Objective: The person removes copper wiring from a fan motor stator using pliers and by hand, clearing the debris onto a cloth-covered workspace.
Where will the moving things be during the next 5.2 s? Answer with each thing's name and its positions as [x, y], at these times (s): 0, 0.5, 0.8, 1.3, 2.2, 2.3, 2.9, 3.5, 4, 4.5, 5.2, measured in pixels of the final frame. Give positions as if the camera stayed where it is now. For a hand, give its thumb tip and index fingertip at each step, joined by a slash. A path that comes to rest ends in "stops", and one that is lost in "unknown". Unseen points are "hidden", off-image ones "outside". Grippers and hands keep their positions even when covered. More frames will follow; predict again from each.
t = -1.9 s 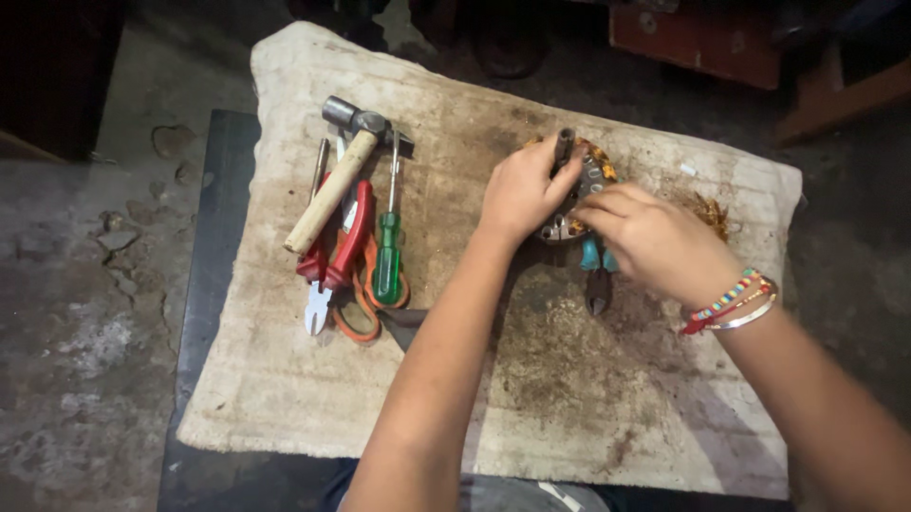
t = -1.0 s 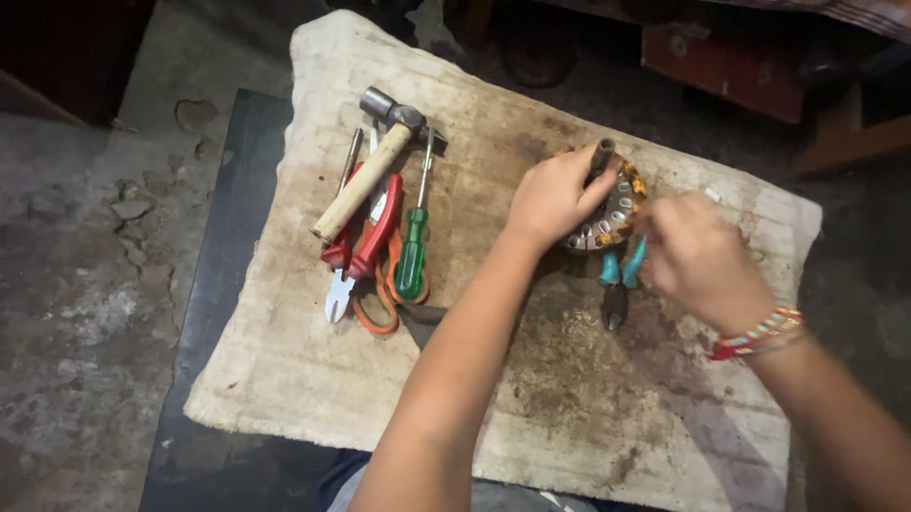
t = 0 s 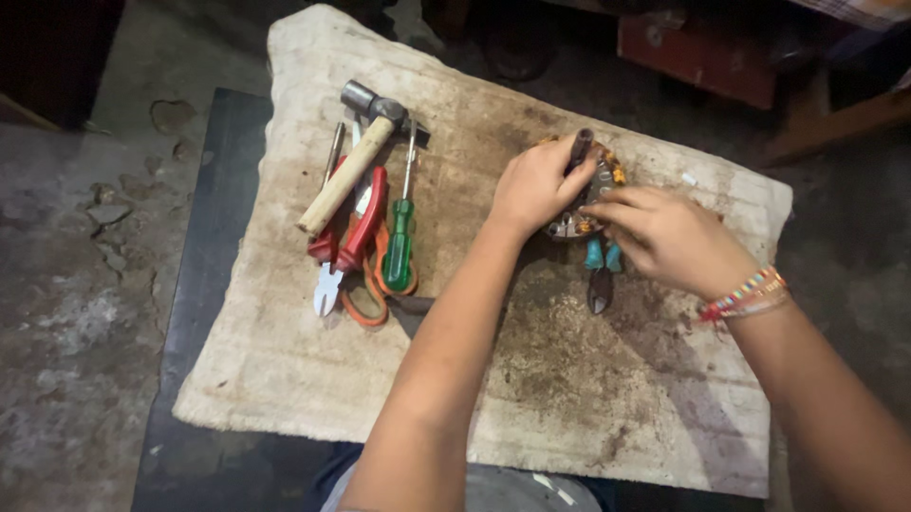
right hand: [619, 238]/[594, 211] [626, 223]/[611, 203] [758, 163]/[757, 155] [757, 219]/[762, 206] [590, 242]/[593, 221] [585, 246]/[593, 218] [844, 112]/[835, 101] [654, 230]/[651, 214] [585, 236]/[596, 228] [598, 220]/[604, 224] [739, 214]/[745, 191]

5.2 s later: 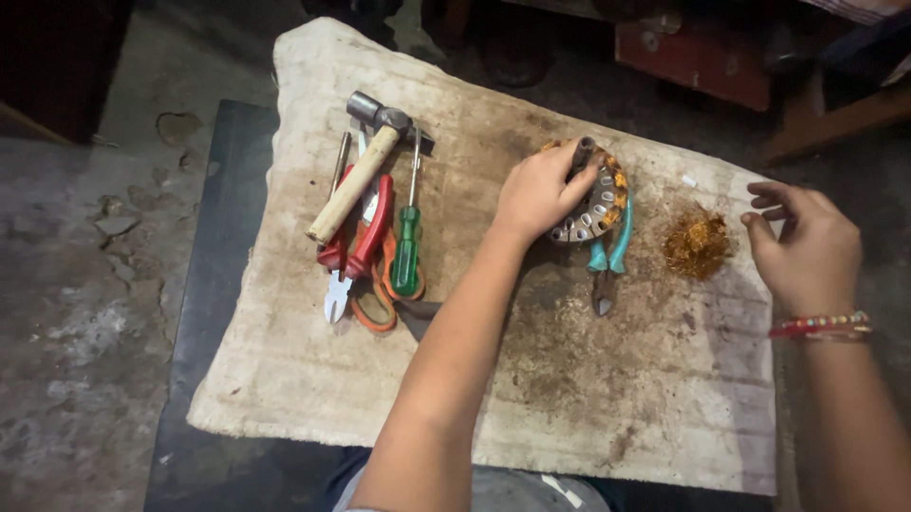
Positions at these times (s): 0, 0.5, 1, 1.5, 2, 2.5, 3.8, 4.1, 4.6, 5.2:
teal-handled cutting pliers: [609, 253] [609, 253] [609, 253] [609, 253] [609, 253] [609, 253] [714, 171] [706, 173] [713, 174] [711, 188]
left hand: [597, 164]/[586, 154] [596, 164]/[588, 155] [597, 161]/[585, 153] [598, 159]/[582, 156] [596, 161]/[583, 155] [597, 157]/[580, 155] [600, 157]/[591, 166] stops
right hand: [743, 217]/[748, 194] [641, 240]/[626, 227] [617, 233]/[613, 219] [625, 224]/[623, 210] [650, 213]/[654, 202] [740, 211]/[754, 208] [696, 199]/[669, 124] [701, 215]/[688, 118] [705, 240]/[688, 127] [731, 227]/[750, 127]

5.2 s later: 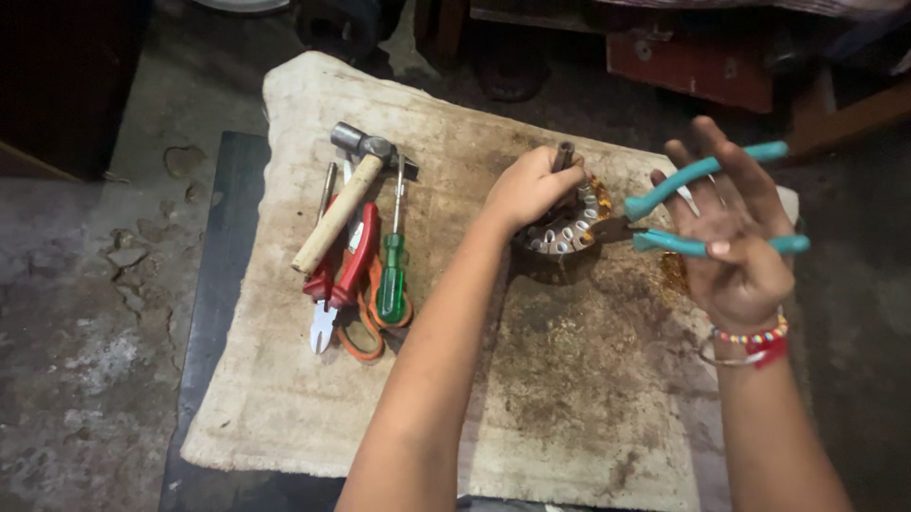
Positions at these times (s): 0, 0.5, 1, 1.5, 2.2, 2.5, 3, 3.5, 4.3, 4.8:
teal-handled cutting pliers: [672, 219] [669, 212] [668, 203] [683, 204] [630, 190] [617, 179] [625, 178] [614, 179] [671, 193] [616, 177]
right hand: [713, 249]/[722, 148] [701, 224]/[714, 166] [700, 150]/[710, 156] [761, 145]/[768, 146] [670, 200]/[629, 108] [654, 192]/[590, 91] [658, 186]/[615, 101] [623, 123]/[619, 124] [755, 131]/[755, 136] [654, 171]/[627, 86]

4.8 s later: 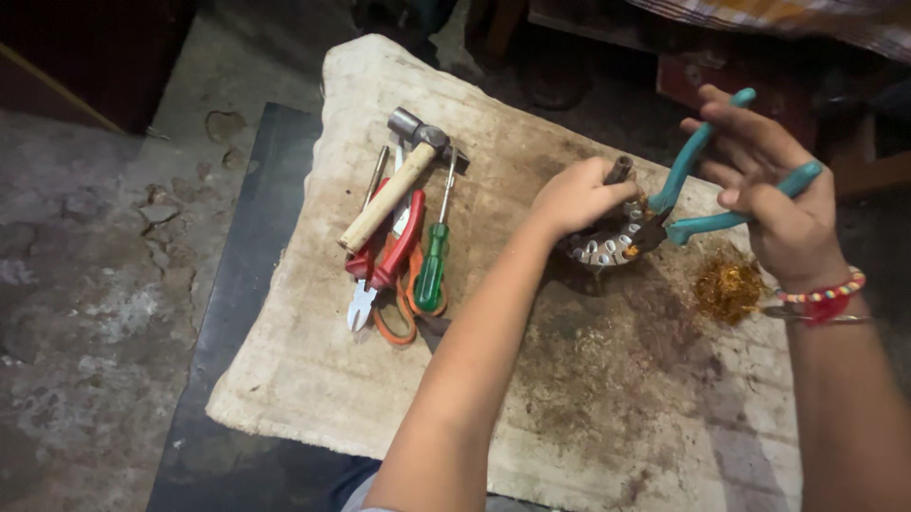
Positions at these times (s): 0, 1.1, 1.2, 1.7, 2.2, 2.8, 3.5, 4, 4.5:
teal-handled cutting pliers: [693, 199] [674, 184] [673, 185] [739, 226] [764, 231] [720, 213] [715, 212] [683, 203] [808, 288]
right hand: [732, 198]/[717, 110] [684, 123]/[691, 103] [693, 112]/[689, 122] [843, 172]/[825, 170] [883, 191]/[859, 189] [745, 235]/[749, 140] [744, 227]/[728, 131] [678, 164]/[710, 121] outside/[898, 256]

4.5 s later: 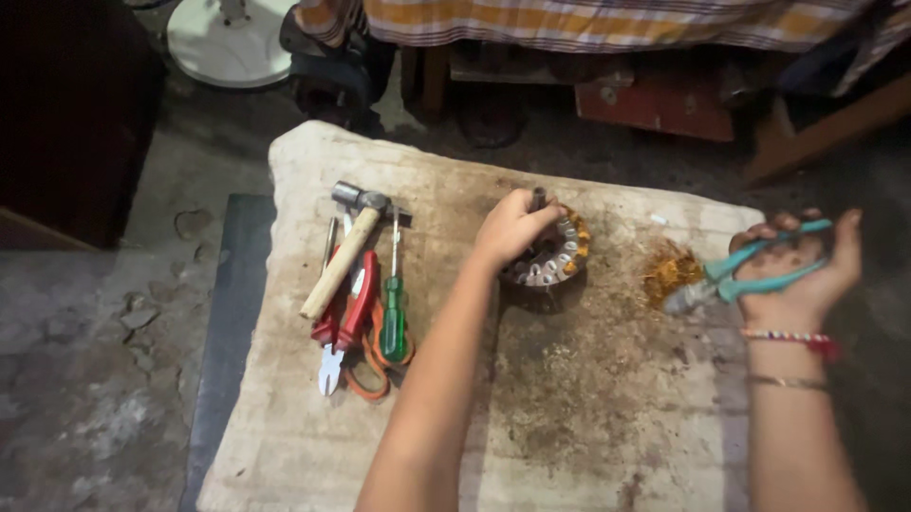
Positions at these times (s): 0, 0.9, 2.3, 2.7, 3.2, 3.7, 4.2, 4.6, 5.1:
round fan motor stator with shaft: [545, 247] [555, 274] [530, 241] stops
teal-handled cutting pliers: [740, 273] [653, 287] [648, 211] [615, 211] [608, 206] [595, 210] [588, 206] [586, 205] [614, 186]
left hand: [560, 211]/[556, 224] [528, 223]/[529, 238] [510, 250]/[497, 212] stops
right hand: [853, 217]/[806, 231] [741, 224]/[718, 246] [669, 250]/[710, 133] [625, 252]/[660, 131] [615, 248]/[642, 139] [602, 261]/[629, 158] [604, 254]/[621, 145] [605, 202]/[644, 159] [700, 108]/[676, 128]

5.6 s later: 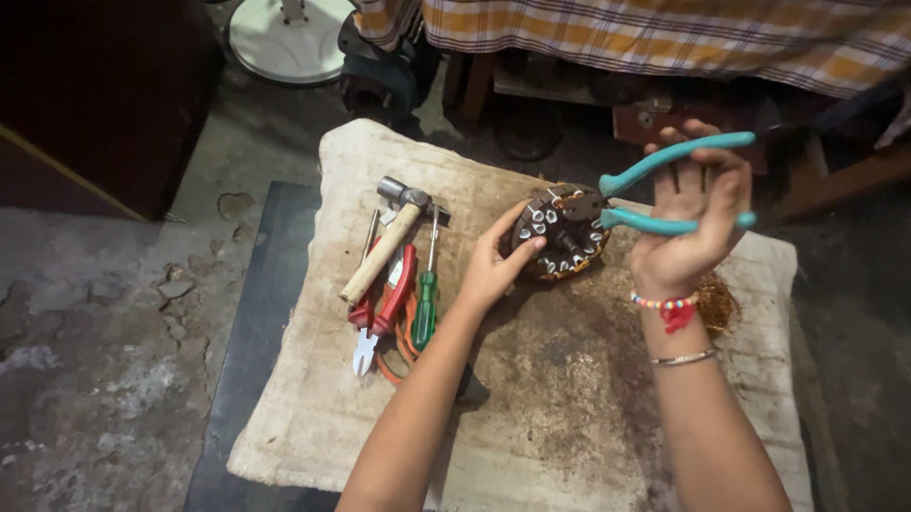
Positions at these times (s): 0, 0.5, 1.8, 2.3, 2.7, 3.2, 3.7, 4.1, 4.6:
teal-handled cutting pliers: [643, 198] [623, 218] [644, 203] [652, 199] [643, 197] [652, 203] [648, 202] [641, 219] [640, 193]
left hand: [542, 243]/[532, 202] [539, 246]/[531, 206] [539, 248]/[529, 211] [536, 256]/[525, 220] [534, 256]/[525, 221] [538, 253]/[528, 218] [543, 257]/[537, 224] [538, 247]/[530, 219] [538, 250]/[530, 220]
right hand: [738, 179]/[707, 157] [629, 238]/[659, 181] [686, 181]/[700, 150] [742, 149]/[706, 162] [702, 150]/[720, 131] [763, 175]/[746, 172] [651, 202]/[666, 137] [646, 210]/[689, 202] [693, 164]/[691, 140]

